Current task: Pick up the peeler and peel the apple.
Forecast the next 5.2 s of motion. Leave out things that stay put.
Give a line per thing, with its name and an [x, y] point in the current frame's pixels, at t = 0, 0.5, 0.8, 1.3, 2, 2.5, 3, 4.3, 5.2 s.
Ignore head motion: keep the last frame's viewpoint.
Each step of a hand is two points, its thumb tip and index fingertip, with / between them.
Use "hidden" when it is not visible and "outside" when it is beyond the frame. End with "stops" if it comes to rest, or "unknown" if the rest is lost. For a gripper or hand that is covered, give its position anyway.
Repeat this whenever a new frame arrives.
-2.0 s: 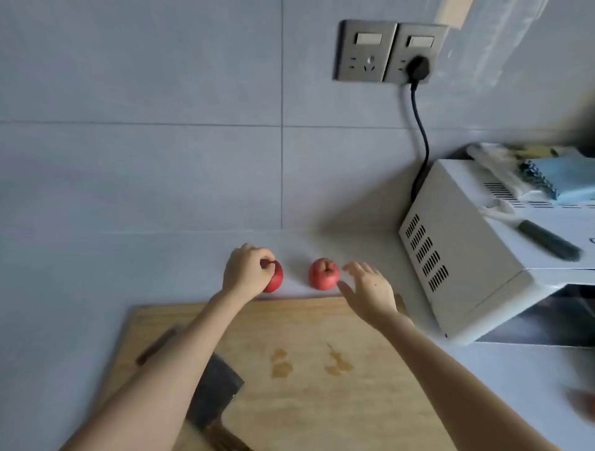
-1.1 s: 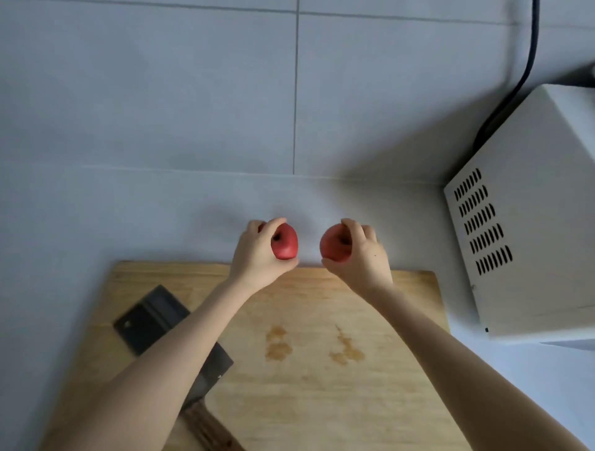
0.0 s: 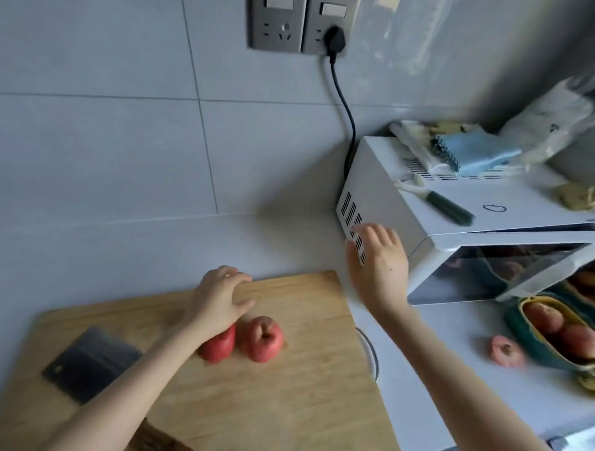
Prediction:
dark red apple: [216, 341] [216, 341] [216, 341] [221, 330] outside outside outside outside outside
white peeler with green handle: [434, 199] [429, 195] [336, 240] [280, 327] [229, 427] outside outside outside outside
left hand: [252, 302]/[250, 279] [277, 288]/[279, 276] [248, 303]/[248, 287] [232, 356]/[219, 307] outside/[171, 435] outside outside outside outside
right hand: [353, 240]/[354, 231] [448, 203]/[446, 201] [346, 247]/[342, 238] [278, 332]/[271, 340] outside outside outside outside outside

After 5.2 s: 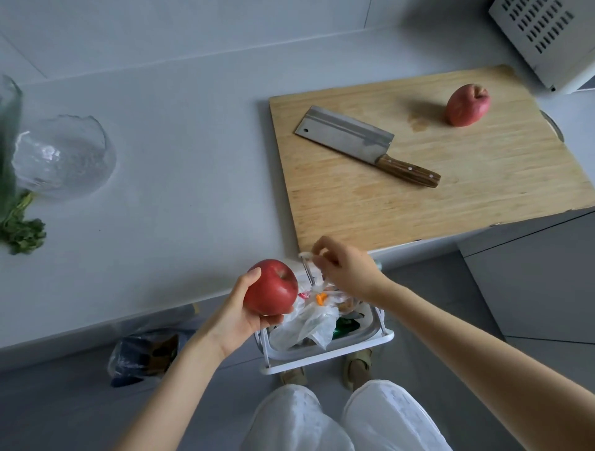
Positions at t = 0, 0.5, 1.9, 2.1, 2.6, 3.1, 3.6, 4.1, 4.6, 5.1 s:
dark red apple: [271, 287] [276, 305] [275, 297] [278, 307] [292, 323] [284, 317] [271, 310] [283, 316] [281, 300] [281, 304]
white peeler with green handle: [322, 274] [314, 297] [339, 305] [329, 295] [316, 286] [314, 286] [335, 318] [319, 295] [342, 302] [323, 285]
left hand: [268, 270]/[280, 272] [288, 291]/[291, 280] [274, 273]/[305, 287] [273, 279]/[294, 294] [286, 283]/[310, 311] [276, 282]/[302, 308] [258, 280]/[277, 301] [284, 283]/[292, 295] [273, 279]/[290, 285] [280, 293]/[284, 288]
right hand: [310, 255]/[313, 254] [306, 280]/[304, 287] [326, 289]/[326, 293] [319, 277]/[314, 276] [291, 277]/[298, 277] [293, 272]/[296, 277] [321, 301]/[329, 313] [303, 270]/[310, 281] [328, 282]/[334, 293] [301, 297]/[306, 289]

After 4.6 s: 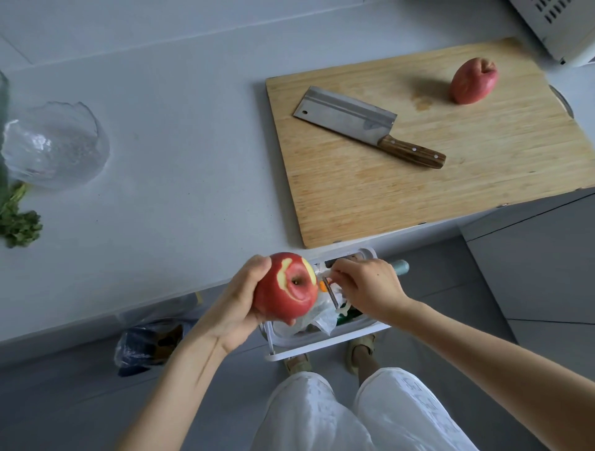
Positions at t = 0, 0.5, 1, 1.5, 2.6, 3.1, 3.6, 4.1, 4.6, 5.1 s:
dark red apple: [284, 286] [285, 291] [285, 295] [288, 305] [292, 300] [290, 302] [287, 296] [291, 299] [297, 306] [294, 297]
white peeler with green handle: [346, 287] [327, 270] [340, 283] [323, 295] [334, 293] [330, 292] [339, 286] [333, 291] [346, 292] [339, 285]
left hand: [276, 265]/[293, 271] [283, 280]/[287, 274] [289, 280]/[292, 275] [295, 286]/[301, 282] [290, 280]/[301, 280] [296, 274]/[303, 282] [281, 276]/[298, 280] [301, 295]/[309, 288] [298, 305]/[319, 298] [304, 300]/[307, 288]
right hand: [332, 268]/[338, 279] [305, 283]/[310, 274] [303, 308]/[307, 279] [319, 291]/[298, 273] [314, 279]/[309, 264] [316, 276]/[314, 277] [328, 264]/[324, 268] [321, 272]/[317, 275] [319, 279]/[316, 282] [333, 265]/[336, 279]

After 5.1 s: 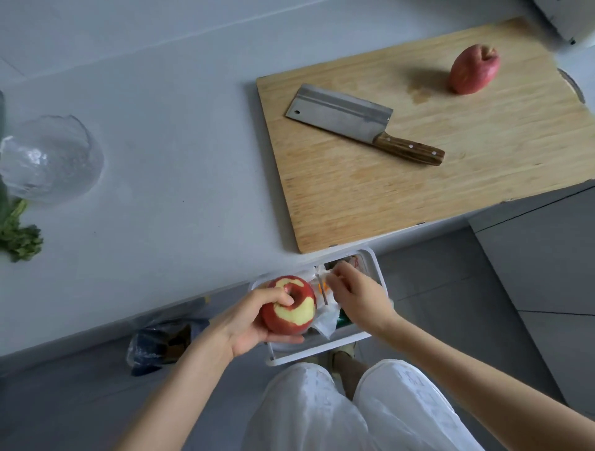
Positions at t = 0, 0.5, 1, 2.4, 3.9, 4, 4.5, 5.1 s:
dark red apple: [288, 305] [299, 316] [263, 294] [272, 293] [277, 288] [278, 286] [279, 288] [275, 286]
white peeler with green handle: [335, 290] [331, 285] [316, 279] [316, 284] [355, 287] [352, 286] [321, 278] [338, 280]
left hand: [296, 310]/[302, 294] [313, 313]/[311, 297] [267, 292]/[280, 284] [280, 289]/[297, 284] [278, 284]/[297, 286] [276, 284]/[297, 284] [291, 275]/[307, 294] [283, 281]/[298, 289]
right hand: [328, 270]/[332, 284] [310, 270]/[323, 277] [301, 256]/[311, 269] [301, 262]/[314, 277] [338, 262]/[350, 281] [336, 259]/[346, 278] [307, 251]/[314, 266] [326, 256]/[330, 270]

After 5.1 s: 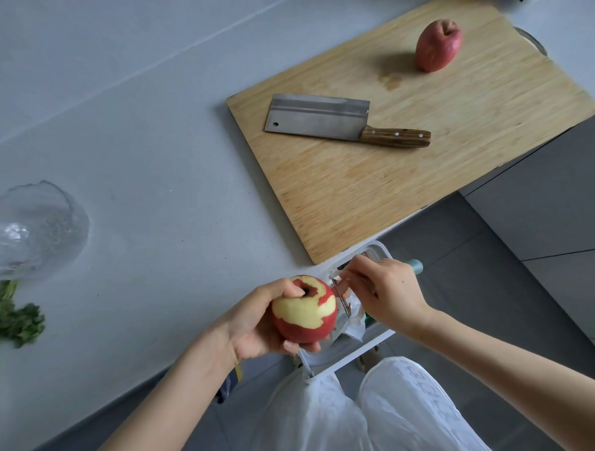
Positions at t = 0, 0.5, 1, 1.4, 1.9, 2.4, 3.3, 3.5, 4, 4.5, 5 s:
dark red apple: [304, 310] [305, 322] [308, 307] [308, 307] [302, 319] [300, 328] [310, 305] [308, 307] [302, 305] [296, 299] [303, 302]
white peeler with green handle: [363, 285] [356, 293] [361, 294] [351, 287] [352, 295] [350, 305] [359, 294] [352, 291] [362, 289] [379, 281] [351, 287]
left hand: [313, 303]/[327, 306] [312, 316]/[330, 318] [314, 308]/[324, 300] [316, 309]/[328, 288] [308, 319]/[324, 315] [305, 331]/[331, 324] [322, 299]/[324, 296] [314, 296]/[326, 300] [310, 301]/[322, 300] [304, 290]/[310, 295] [308, 285]/[318, 293]
right hand: [346, 265]/[352, 277] [331, 271]/[346, 282] [345, 273]/[344, 290] [328, 272]/[336, 278] [329, 276]/[332, 281] [334, 281]/[334, 289] [338, 276]/[343, 284] [327, 272]/[335, 282] [341, 267]/[346, 279] [335, 291]/[352, 274] [324, 269]/[324, 275]

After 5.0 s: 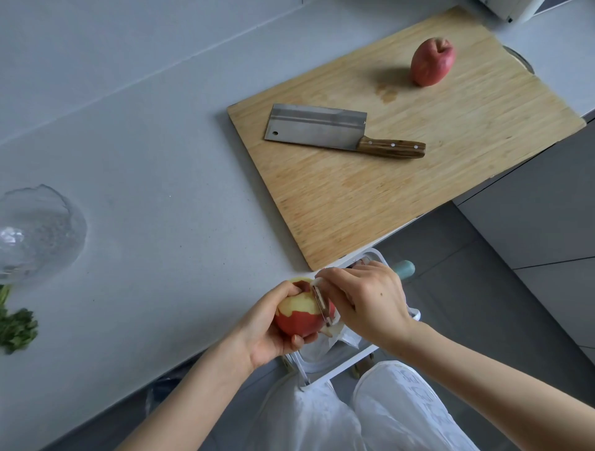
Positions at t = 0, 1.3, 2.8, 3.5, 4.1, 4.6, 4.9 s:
dark red apple: [301, 309] [298, 306] [299, 318] [305, 308] [304, 318] [302, 327] [304, 317]
white peeler with green handle: [349, 294] [355, 306] [345, 305] [349, 323] [347, 306] [369, 303] [358, 303]
left hand: [307, 292]/[316, 300] [304, 299]/[310, 297] [300, 301]/[316, 305] [310, 300]/[318, 301] [309, 308]/[323, 307] [301, 315]/[323, 314] [305, 313]/[325, 309]
right hand: [322, 275]/[322, 282] [336, 288]/[342, 290] [331, 281]/[340, 298] [340, 302]/[344, 313] [332, 282]/[344, 296] [356, 286]/[352, 291] [355, 288]/[342, 285]

